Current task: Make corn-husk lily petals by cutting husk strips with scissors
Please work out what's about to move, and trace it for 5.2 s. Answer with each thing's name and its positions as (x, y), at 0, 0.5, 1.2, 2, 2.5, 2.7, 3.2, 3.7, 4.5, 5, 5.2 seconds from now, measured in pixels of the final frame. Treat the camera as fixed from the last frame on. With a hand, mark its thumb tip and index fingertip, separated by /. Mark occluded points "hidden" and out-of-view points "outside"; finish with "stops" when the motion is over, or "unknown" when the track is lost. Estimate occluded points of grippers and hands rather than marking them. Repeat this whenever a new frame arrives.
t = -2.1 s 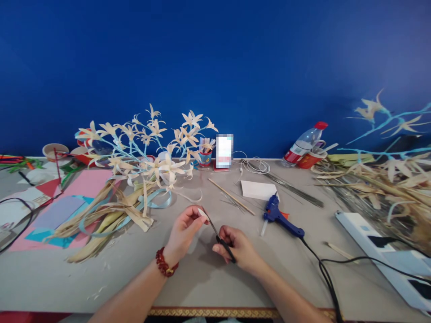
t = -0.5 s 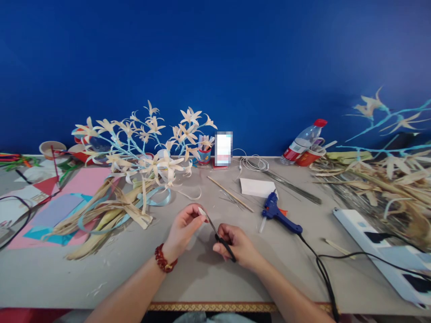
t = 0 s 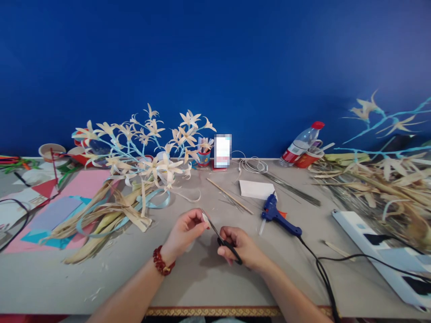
black-handled scissors: (222, 240) (221, 240) (230, 229) (235, 226) (217, 238) stops
small pale corn-husk petal: (205, 218) (206, 219) (214, 227) (220, 236) (202, 212) (202, 211) (202, 211) (202, 211) (205, 218) stops
left hand: (209, 223)/(204, 225) (210, 223)/(205, 225) (217, 230)/(214, 232) (220, 236)/(218, 237) (202, 215)/(200, 219) (202, 215)/(201, 219) (202, 215)/(200, 220) (202, 215)/(200, 219) (206, 220)/(204, 224) stops
right hand: (217, 251)/(226, 245) (217, 250)/(226, 245) (217, 241)/(224, 229) (223, 235)/(229, 228) (209, 248)/(220, 244) (208, 248)/(219, 245) (208, 248)/(218, 245) (207, 247)/(218, 245) (213, 249)/(221, 247) stops

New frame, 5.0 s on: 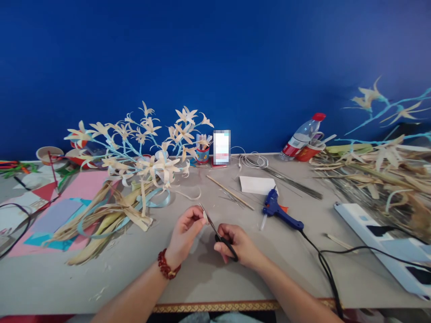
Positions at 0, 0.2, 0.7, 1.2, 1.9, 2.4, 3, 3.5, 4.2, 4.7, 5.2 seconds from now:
black-handled scissors: (219, 236) (219, 236) (232, 220) (222, 222) (222, 243) stops
small pale corn-husk petal: (205, 215) (205, 215) (208, 217) (210, 227) (212, 225) (211, 223) (210, 219) (211, 221) stops
left hand: (206, 218)/(205, 221) (206, 219)/(204, 221) (208, 219)/(207, 221) (212, 223)/(211, 223) (208, 222)/(207, 218) (208, 221)/(210, 224) (202, 215)/(205, 212) (205, 220)/(209, 217) (209, 222)/(213, 226) stops
right hand: (214, 246)/(223, 243) (214, 246)/(224, 242) (220, 226)/(232, 223) (223, 233)/(232, 226) (219, 223)/(211, 223) (216, 221)/(215, 223) (219, 218)/(219, 222) (220, 217)/(220, 221) (226, 215)/(223, 215) (217, 222)/(217, 226) (216, 222)/(216, 224)

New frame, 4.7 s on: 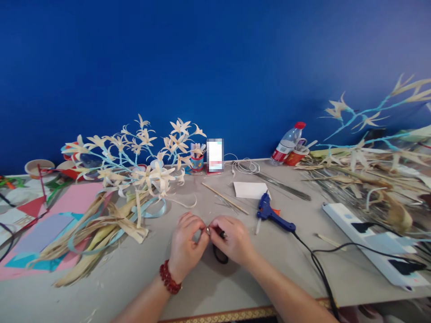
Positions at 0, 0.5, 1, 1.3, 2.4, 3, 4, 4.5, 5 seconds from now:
left hand: (204, 229)/(207, 234) (206, 228)/(209, 232) (202, 227)/(203, 232) (203, 227)/(205, 232) (201, 225)/(205, 227) (196, 223)/(200, 225) (205, 230)/(210, 233) stops
right hand: (213, 229)/(213, 232) (213, 229)/(212, 230) (218, 224)/(217, 224) (213, 227)/(212, 231) stops

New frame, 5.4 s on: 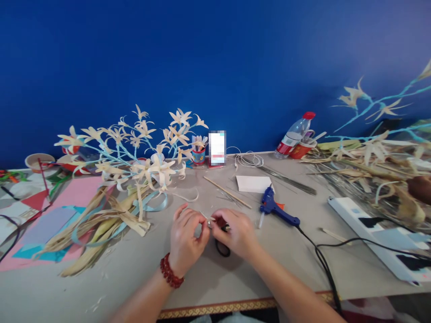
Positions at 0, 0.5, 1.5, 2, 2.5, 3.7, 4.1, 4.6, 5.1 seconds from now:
small pale corn-husk petal: (209, 222) (209, 221) (214, 221) (213, 222) (213, 223) (215, 227) (213, 231) (214, 233) (207, 202)
left hand: (203, 222)/(206, 227) (203, 221)/(205, 226) (208, 221)/(213, 230) (213, 222)/(211, 227) (213, 225)/(211, 227) (212, 229)/(210, 231) (212, 233)/(208, 236) (212, 234)/(209, 237) (205, 204)/(205, 205)
right hand: (214, 222)/(215, 222) (213, 222)/(213, 223) (217, 216)/(220, 220) (215, 218)/(218, 221) (214, 218)/(217, 223) (216, 230)/(217, 229) (224, 221)/(226, 222) (222, 218)/(225, 220) (242, 198)/(244, 207)

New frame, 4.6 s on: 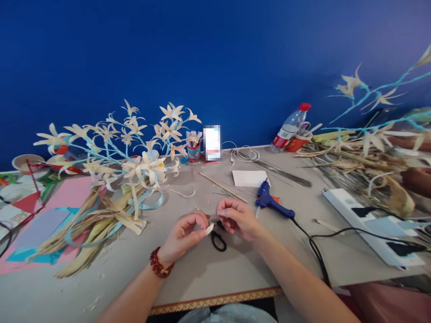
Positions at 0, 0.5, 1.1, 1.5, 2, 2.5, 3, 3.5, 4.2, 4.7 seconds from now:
small pale corn-husk petal: (209, 229) (202, 198) hidden hidden hidden hidden hidden hidden hidden hidden
curved pale corn-husk strip: (185, 196) (185, 196) (198, 195) (214, 207) (222, 235) (213, 217) (216, 214) (203, 213) (193, 243) (202, 272)
left hand: (207, 231)/(204, 233) (201, 200)/(201, 202) (196, 184)/(198, 184) (202, 203)/(202, 203) (205, 213)/(210, 222) (206, 216)/(204, 221) (208, 215)/(209, 218) (198, 213)/(198, 216) (183, 231)/(186, 234) (194, 240)/(198, 244)
right hand: (217, 213)/(221, 215) (238, 193)/(240, 202) (237, 193)/(238, 201) (215, 210)/(216, 211) (220, 205)/(221, 214) (219, 204)/(219, 211) (215, 211)/(218, 215) (314, 198)/(314, 201) (187, 274)/(187, 276) (212, 247)/(211, 251)

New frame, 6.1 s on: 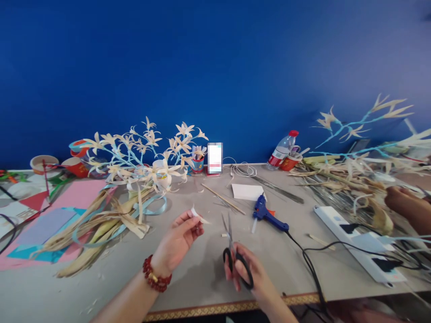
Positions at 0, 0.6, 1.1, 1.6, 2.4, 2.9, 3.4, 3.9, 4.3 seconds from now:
black-handled scissors: (232, 252) (222, 259) (228, 258) (232, 264) (228, 264) (229, 262) (235, 241) (232, 234) (238, 234)
curved pale corn-husk strip: (198, 216) (202, 221) (204, 219) (215, 227) (214, 232) (214, 230) (211, 245) (214, 248) (212, 236)
left hand: (199, 218)/(198, 216) (207, 228)/(206, 227) (211, 226)/(210, 226) (214, 233)/(214, 236) (215, 238)/(214, 242) (215, 236)/(212, 240) (212, 241)/(211, 244) (209, 244)/(213, 244) (212, 239)/(213, 238)
right hand: (233, 261)/(232, 259) (223, 279)/(224, 270) (222, 269)/(232, 269) (234, 279)/(234, 275) (228, 277)/(231, 277) (227, 275)/(231, 275) (222, 255)/(228, 247) (218, 249)/(224, 238) (220, 241)/(224, 233)

